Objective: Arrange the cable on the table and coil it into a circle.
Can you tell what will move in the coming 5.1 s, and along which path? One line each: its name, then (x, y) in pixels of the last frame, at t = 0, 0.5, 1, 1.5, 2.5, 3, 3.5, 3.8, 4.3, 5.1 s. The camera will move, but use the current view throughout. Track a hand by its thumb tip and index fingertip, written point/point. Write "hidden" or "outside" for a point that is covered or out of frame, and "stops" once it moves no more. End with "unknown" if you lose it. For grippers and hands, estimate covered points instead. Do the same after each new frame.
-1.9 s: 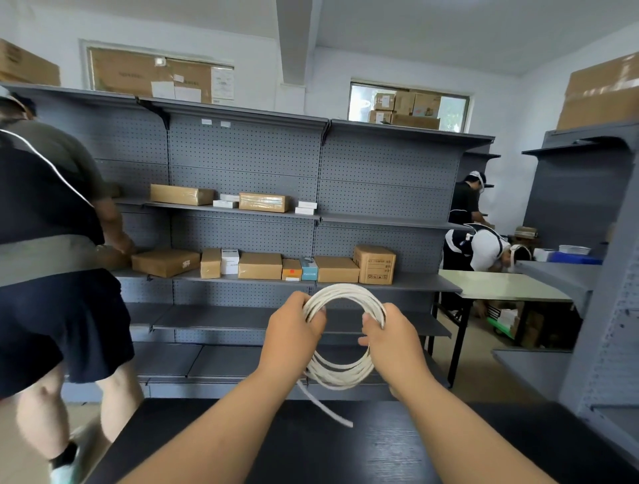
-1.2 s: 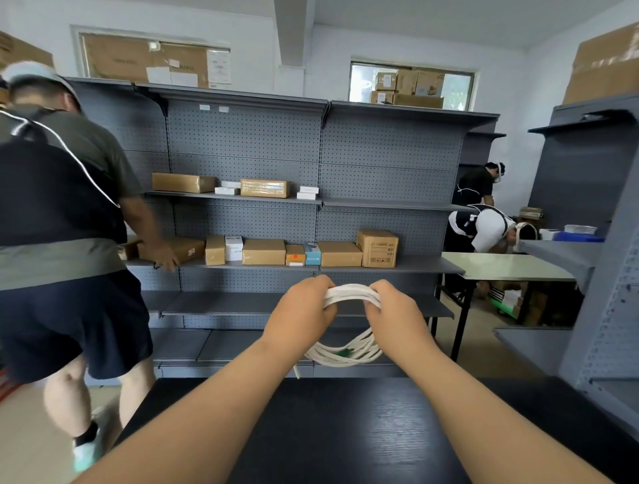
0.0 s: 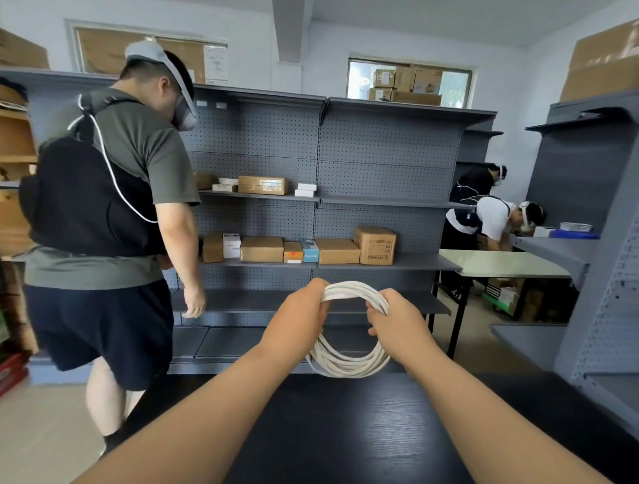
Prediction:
white coiled cable: (347, 329) (346, 332) (344, 319) (337, 309) (339, 308) (334, 313) (348, 349) (375, 372) (423, 418) outside
left hand: (326, 293)/(325, 296) (344, 309)/(339, 265) (363, 391)/(345, 273) (339, 355)/(349, 272) (343, 315)/(339, 267) (315, 326)/(319, 301) (330, 357)/(335, 348) (356, 378)/(357, 370) (401, 413)/(408, 402) outside/(461, 463)
right hand: (369, 305)/(366, 309) (361, 299)/(360, 306) (365, 281)/(360, 290) (361, 283)/(359, 294) (357, 287)/(347, 298) (337, 342)/(346, 287) (365, 359)/(364, 338) (399, 375)/(389, 362) (443, 425)/(437, 413) outside/(475, 480)

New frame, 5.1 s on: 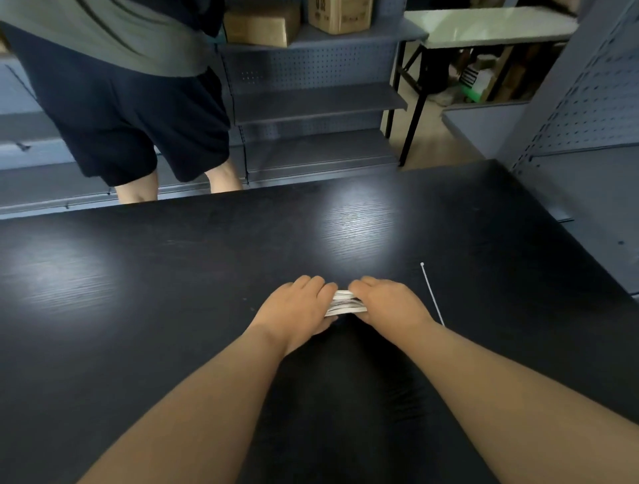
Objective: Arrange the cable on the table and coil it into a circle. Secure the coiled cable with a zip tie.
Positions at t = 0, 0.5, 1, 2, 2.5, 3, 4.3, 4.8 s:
white coiled cable: (338, 303) (350, 304) (351, 303) (343, 304) (344, 304) (344, 304) (341, 298) (341, 292)
white zip tie: (439, 316) (439, 316) (439, 316) (451, 322) (449, 314) (452, 316) (414, 321) (399, 322)
left hand: (336, 308)/(336, 278) (345, 307)/(342, 285) (348, 304)/(345, 287) (344, 302)/(341, 294) (345, 301)/(343, 291) (343, 301)/(343, 293) (334, 299)/(340, 285) (340, 288)/(341, 283)
right hand: (350, 302)/(351, 290) (353, 304)/(358, 295) (354, 311)/(355, 287) (431, 301)/(437, 305) (437, 300)/(438, 305) (440, 298)/(442, 308) (406, 306)/(403, 294) (393, 317)/(391, 308)

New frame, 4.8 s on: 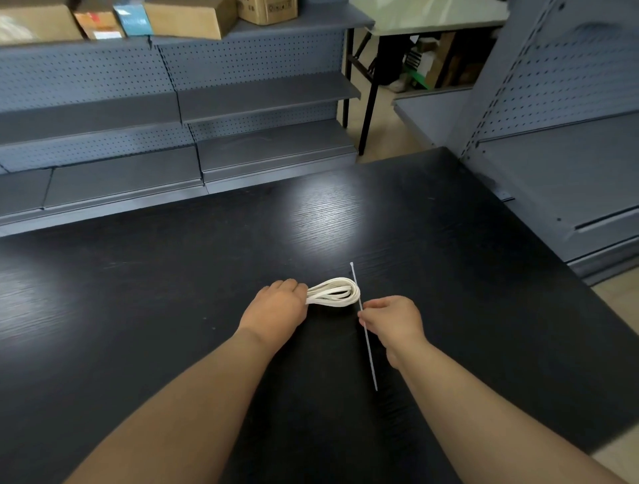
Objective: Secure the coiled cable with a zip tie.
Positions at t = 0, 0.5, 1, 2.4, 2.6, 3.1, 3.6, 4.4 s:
white coiled cable: (307, 297) (304, 291) (306, 295) (317, 316) stops
white zip tie: (364, 324) (356, 320) (348, 328) (331, 330) (328, 325) (329, 318) (330, 309) (331, 311)
left hand: (305, 294)/(305, 287) (306, 291)/(302, 285) (307, 296)/(302, 291) (307, 315)/(312, 301) (308, 315)/(312, 300) (309, 315)/(313, 300) (308, 316)/(313, 298) (317, 318)/(312, 300)
right hand: (360, 317)/(358, 307) (357, 311)/(352, 309) (349, 326)/(347, 313) (337, 333)/(329, 329) (325, 336)/(325, 324) (332, 311)/(327, 305) (330, 291)/(328, 291) (332, 297)/(328, 293)

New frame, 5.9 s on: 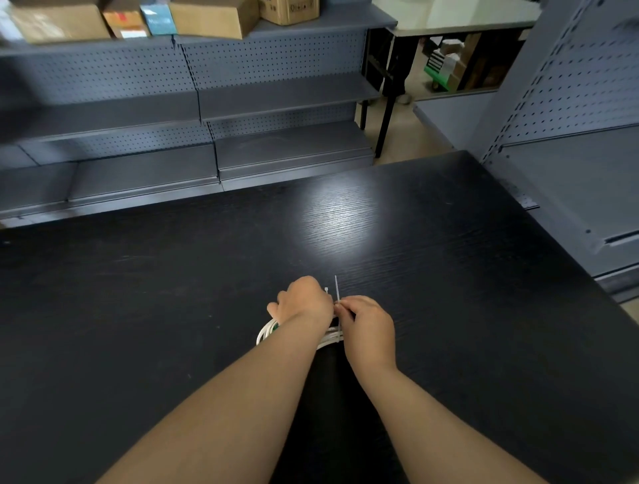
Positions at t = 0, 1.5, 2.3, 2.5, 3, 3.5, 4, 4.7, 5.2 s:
left hand: (317, 294)/(319, 301) (321, 291)/(314, 287) (320, 289)/(310, 288) (318, 291)/(310, 289) (321, 291)/(313, 288) (323, 292)/(314, 288) (319, 292)/(316, 289) (341, 340)/(323, 293) (339, 335)/(321, 296)
right hand: (339, 302)/(332, 302) (329, 293)/(325, 294) (329, 297)/(332, 300) (329, 297)/(335, 298) (331, 294)/(337, 298) (330, 293)/(337, 297) (329, 289)/(333, 300) (330, 289)/(333, 296) (329, 290)/(337, 288)

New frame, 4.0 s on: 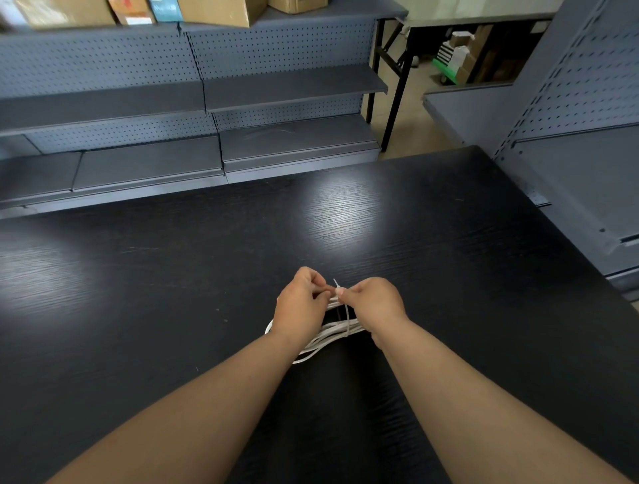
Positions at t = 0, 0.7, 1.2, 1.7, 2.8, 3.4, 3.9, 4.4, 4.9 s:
left hand: (328, 288)/(325, 285) (350, 337)/(332, 288) (348, 331)/(330, 292) (347, 333)/(332, 292) (348, 330)/(346, 282) (354, 332)/(348, 286) (353, 329)/(346, 291) (354, 337)/(342, 292) (349, 332)/(341, 295)
right hand: (338, 284)/(341, 295) (339, 285)/(341, 292) (338, 286)/(346, 284) (337, 281)/(336, 284) (344, 279)/(341, 279) (344, 276)/(339, 278) (341, 270)/(336, 271) (335, 273)/(330, 277) (333, 269)/(328, 271)

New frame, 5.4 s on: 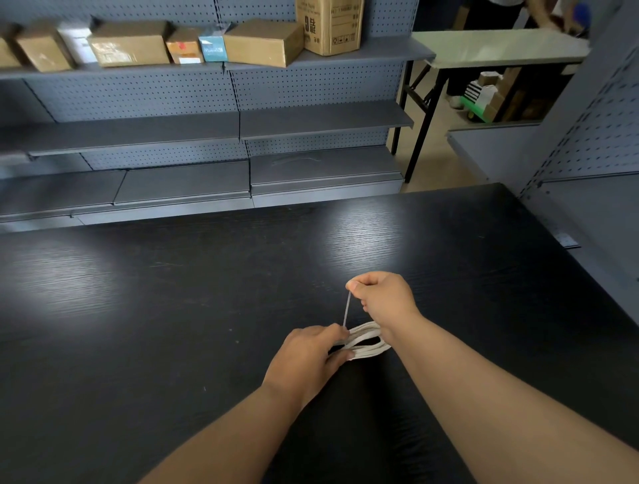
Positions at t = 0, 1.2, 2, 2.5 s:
right hand: (347, 281)/(344, 284) (348, 295)/(342, 299) (344, 284)/(339, 287) (367, 291)/(361, 289)

